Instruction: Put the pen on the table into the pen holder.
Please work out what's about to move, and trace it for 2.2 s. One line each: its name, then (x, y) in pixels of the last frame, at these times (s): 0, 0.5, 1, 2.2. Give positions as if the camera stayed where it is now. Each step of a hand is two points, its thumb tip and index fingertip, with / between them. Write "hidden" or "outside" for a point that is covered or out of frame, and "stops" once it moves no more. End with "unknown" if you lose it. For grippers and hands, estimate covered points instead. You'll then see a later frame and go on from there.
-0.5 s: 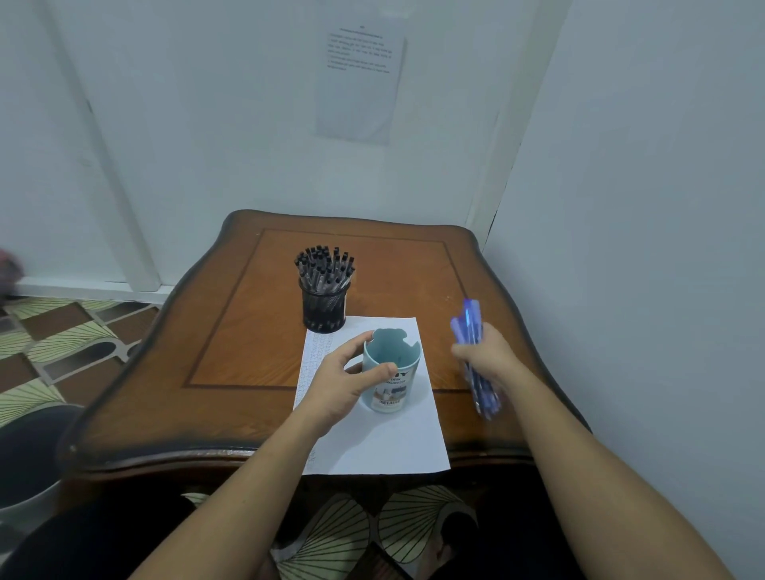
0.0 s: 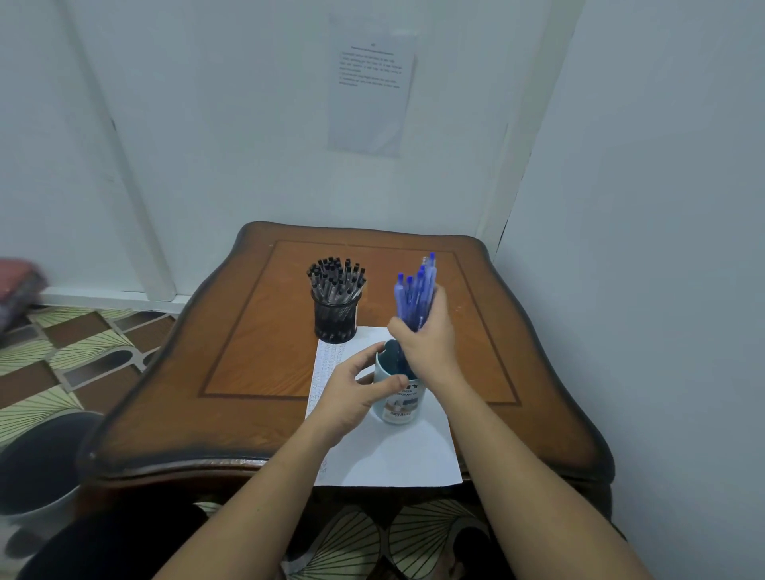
bunch of blue pens: (416, 311) (403, 354) (403, 355) (420, 290)
light blue pen holder cup: (399, 386) (399, 391) (398, 388) (413, 314)
left hand: (405, 380)/(396, 343) (404, 381)/(397, 340) (403, 379)/(392, 338) (391, 436)/(382, 405)
right hand: (390, 319)/(409, 284) (400, 343)/(396, 331) (400, 410)/(401, 351) (422, 453)/(431, 417)

